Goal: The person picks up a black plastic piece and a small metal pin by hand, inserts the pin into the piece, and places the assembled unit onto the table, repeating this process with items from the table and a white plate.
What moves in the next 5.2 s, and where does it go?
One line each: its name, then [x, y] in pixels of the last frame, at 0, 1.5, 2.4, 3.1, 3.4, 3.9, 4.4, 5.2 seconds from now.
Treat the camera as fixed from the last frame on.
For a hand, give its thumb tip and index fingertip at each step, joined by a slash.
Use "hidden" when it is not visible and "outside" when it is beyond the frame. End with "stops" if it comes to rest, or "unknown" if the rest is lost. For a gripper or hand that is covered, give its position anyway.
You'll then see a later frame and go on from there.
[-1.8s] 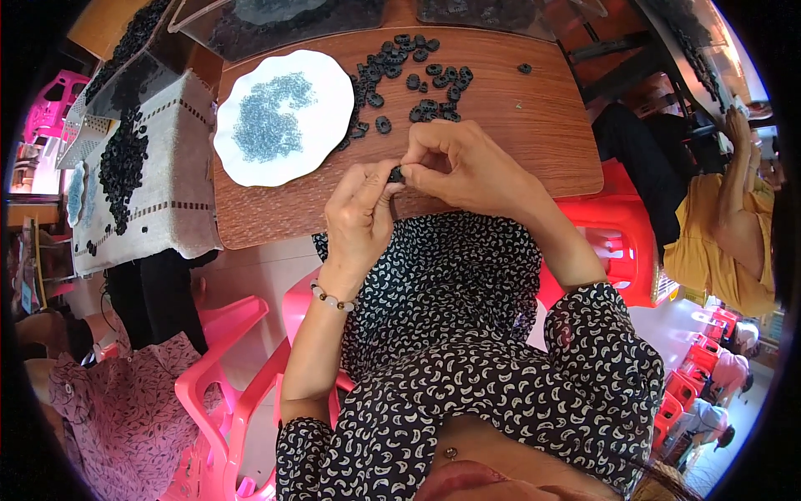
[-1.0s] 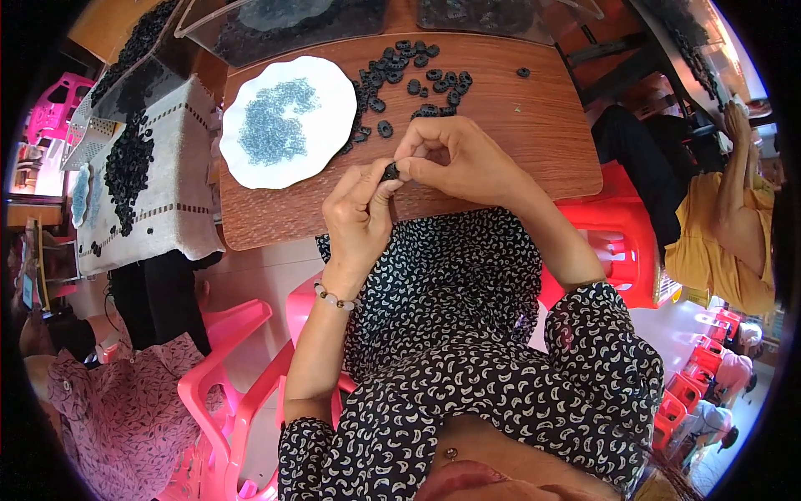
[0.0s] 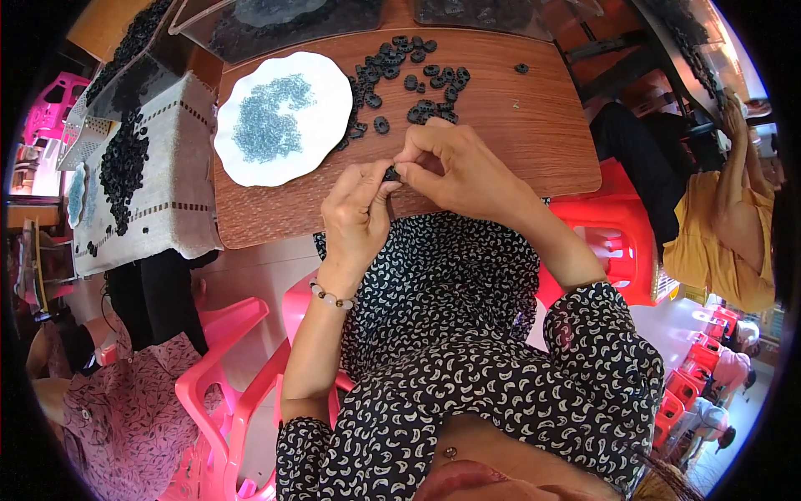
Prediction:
black oval plastic piece: [392, 174] hidden [391, 176] [390, 171] [391, 174] [455, 14] hidden hidden
left hand: [390, 180]/[392, 157] [391, 189]/[394, 169] [402, 183]/[388, 160] [395, 182]/[385, 159] [398, 182]/[388, 161] [376, 172]/[371, 155] [386, 172]/[384, 170] [385, 171]/[381, 167]
right hand: [403, 169]/[409, 165] [399, 173]/[382, 201] [397, 146]/[388, 199] [402, 140]/[382, 183] [399, 145]/[380, 185] outside/[438, 19] outside [415, 91]/[418, 77]

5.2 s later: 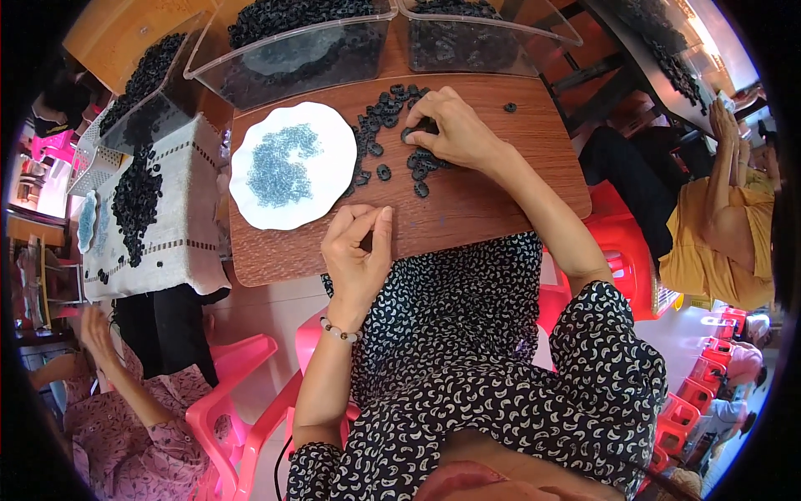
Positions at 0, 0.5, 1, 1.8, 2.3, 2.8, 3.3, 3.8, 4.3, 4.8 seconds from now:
black oval plastic piece: [408, 135] [383, 205] [378, 206] [370, 206] [374, 208] [394, 214] [393, 220] [385, 210] [384, 210] [379, 206]
small metal pin: hidden hidden hidden hidden [383, 200] [398, 209] hidden hidden hidden hidden
left hand: [389, 213]/[385, 210] [393, 216]/[377, 186] [389, 211]/[375, 185] [389, 209]/[376, 187] [385, 214]/[371, 190] [390, 221]/[395, 196] [393, 224]/[398, 201] [393, 218]/[384, 194] [393, 218]/[385, 196] [387, 214]/[378, 192]
right hand: [413, 137]/[415, 124] [393, 208]/[396, 197] [378, 203]/[382, 191] [334, 148]/[334, 142] [392, 201]/[399, 196] [410, 213]/[419, 208] [406, 217]/[415, 203] [437, 118]/[436, 114] [427, 134]/[417, 126] [406, 185]/[399, 177]

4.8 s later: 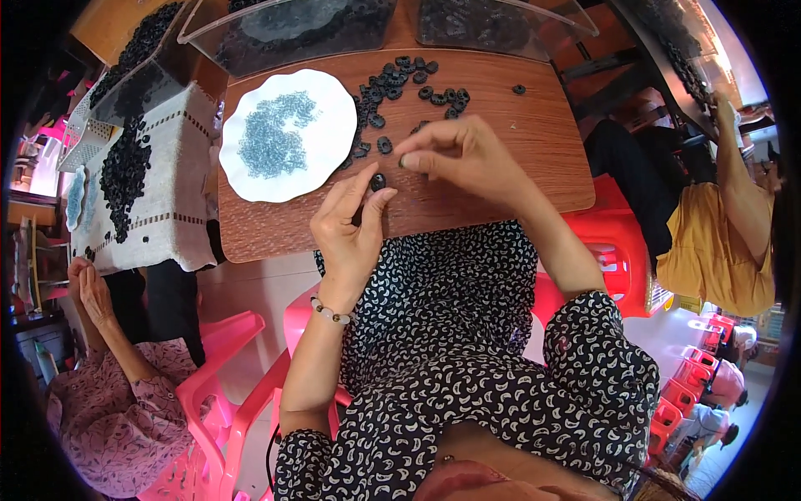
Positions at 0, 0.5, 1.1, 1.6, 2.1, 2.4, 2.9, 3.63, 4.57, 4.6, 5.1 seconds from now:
black oval plastic piece: [378, 182] [388, 186] [395, 193] [391, 196] [394, 191] [399, 198] [402, 178] [396, 191] [394, 196] [394, 196] [438, 84]
small black plastic insert: [402, 162] [395, 182] hidden hidden hidden hidden hidden hidden hidden hidden hidden
left hand: [385, 191]/[377, 167] [388, 195]/[388, 170] [389, 201]/[394, 178] [389, 200]/[392, 181] [398, 199]/[392, 177] [403, 203]/[400, 180] [402, 199]/[389, 167] [400, 200]/[396, 173] [383, 201]/[397, 179] [383, 201]/[396, 180] [370, 182]/[366, 167]
right hand: [407, 161]/[400, 153] [405, 183]/[397, 176] [408, 189]/[413, 186] [402, 193]/[408, 189] [407, 174]/[393, 193] [408, 186]/[394, 211] [419, 159]/[387, 180] [410, 164]/[389, 191] [410, 186]/[386, 202] [409, 187]/[386, 202] [448, 77]/[423, 83]

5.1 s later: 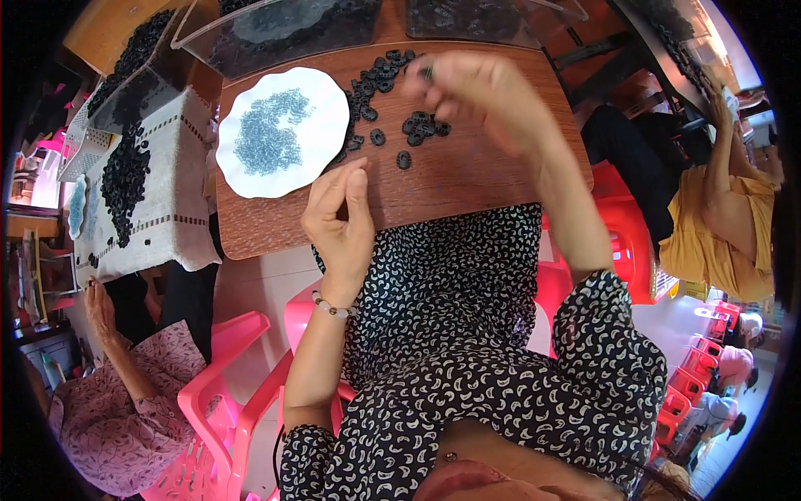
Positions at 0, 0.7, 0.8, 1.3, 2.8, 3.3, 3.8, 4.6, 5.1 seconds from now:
black oval plastic piece: [377, 137] [377, 137] [377, 137] hidden [373, 165] [343, 170] [343, 172] [343, 174] [358, 173]
left hand: [364, 175]/[360, 160] [322, 177]/[339, 206] [323, 176]/[340, 205] [321, 177]/[340, 204] [380, 178]/[366, 150] [336, 173]/[344, 157] [322, 176]/[333, 164] [351, 172]/[341, 147] [371, 174]/[359, 147]
right hand: [436, 66]/[412, 73] [401, 46]/[411, 35] [380, 113]/[386, 95] [340, 172]/[363, 136] [385, 162]/[379, 158] [362, 178]/[366, 163] [351, 189]/[354, 174] [334, 110]/[331, 104] [322, 113]/[319, 109]

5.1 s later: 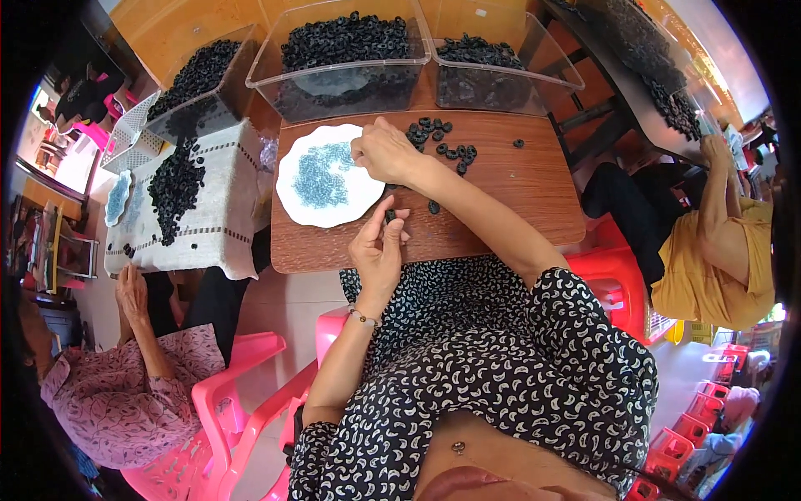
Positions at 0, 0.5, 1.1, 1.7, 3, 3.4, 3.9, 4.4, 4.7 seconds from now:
black oval plastic piece: [389, 217] [398, 220] [400, 208] [416, 235] [416, 229] [425, 235] [431, 237] [433, 244] [429, 237]
left hand: [400, 219]/[391, 195] [399, 223]/[397, 200] [406, 214]/[398, 194] [423, 239]/[419, 217] [419, 234]/[415, 214] [426, 241]/[425, 223] [427, 244]/[429, 226] [426, 252]/[430, 234] [425, 245]/[428, 226]
right hand: [363, 162]/[361, 158] [397, 168]/[400, 162] [418, 196]/[412, 186] [431, 236]/[420, 223] [431, 224]/[423, 218] [437, 235]/[436, 227] [444, 239]/[445, 235] [440, 244]/[448, 240] [440, 239]/[441, 231]

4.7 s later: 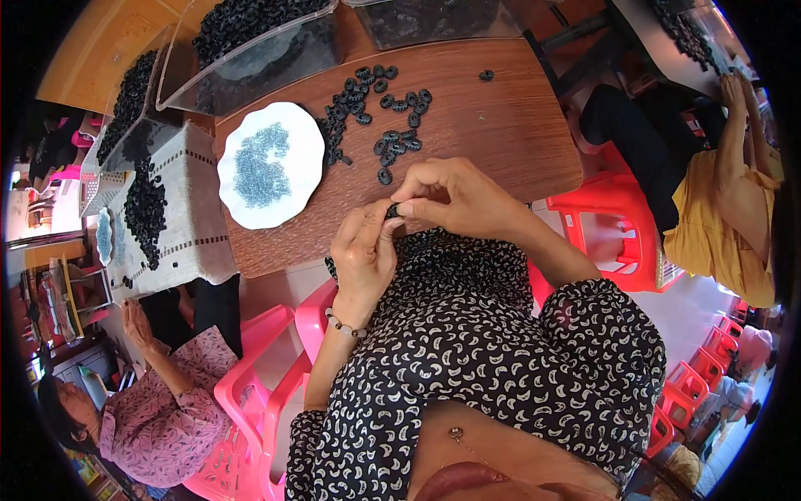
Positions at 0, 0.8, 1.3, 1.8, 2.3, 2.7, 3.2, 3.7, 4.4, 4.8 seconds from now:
black oval plastic piece: [384, 177] [384, 177] [384, 177] [384, 177] [384, 177] [384, 177] [384, 177] [384, 177] [376, 185] [364, 218]
left hand: [391, 219]/[389, 198] [400, 218]/[404, 196] [401, 222]/[406, 195] [409, 217]/[393, 190] [410, 219]/[401, 194] [408, 217]/[400, 191] [374, 204]/[375, 203] [378, 205]/[377, 204] [369, 202]/[366, 192] [361, 216]/[371, 201]
right hand: [405, 211]/[405, 201] [420, 192]/[394, 219] [415, 195]/[391, 217] [426, 159]/[404, 214] [414, 179]/[407, 226] [412, 191]/[401, 224] outside [385, 134]/[382, 120] [390, 193]/[381, 174] [381, 224]/[364, 209]

